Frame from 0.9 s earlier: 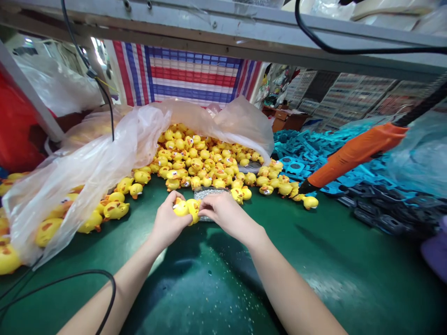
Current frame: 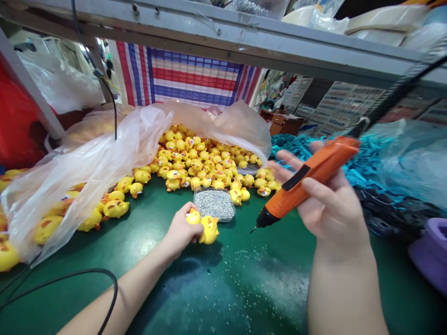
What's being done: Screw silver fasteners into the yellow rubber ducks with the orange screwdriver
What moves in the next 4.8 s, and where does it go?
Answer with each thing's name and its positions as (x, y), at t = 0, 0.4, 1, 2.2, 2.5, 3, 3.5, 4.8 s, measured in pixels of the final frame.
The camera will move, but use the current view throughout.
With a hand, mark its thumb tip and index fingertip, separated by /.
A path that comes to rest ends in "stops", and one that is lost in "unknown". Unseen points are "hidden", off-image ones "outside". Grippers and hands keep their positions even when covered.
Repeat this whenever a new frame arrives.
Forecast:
orange electric screwdriver: (307, 181) (301, 182) (294, 180) (266, 180) (312, 190) (292, 211) (324, 177) (332, 191)
yellow rubber ducks: (203, 225) (207, 230) (209, 231) (207, 235) (202, 230) (200, 232) (199, 242) (183, 196)
left hand: (202, 230)/(197, 216) (205, 235)/(202, 220) (207, 235)/(202, 220) (206, 237)/(204, 221) (199, 232)/(198, 219) (198, 235)/(197, 220) (196, 245)/(198, 228) (180, 201)/(182, 191)
right hand: (302, 178)/(317, 151) (274, 213)/(258, 187) (233, 185)/(246, 175) (218, 189)/(231, 179) (245, 194)/(257, 183) (225, 211)/(237, 214) (260, 185)/(267, 175) (208, 184)/(205, 186)

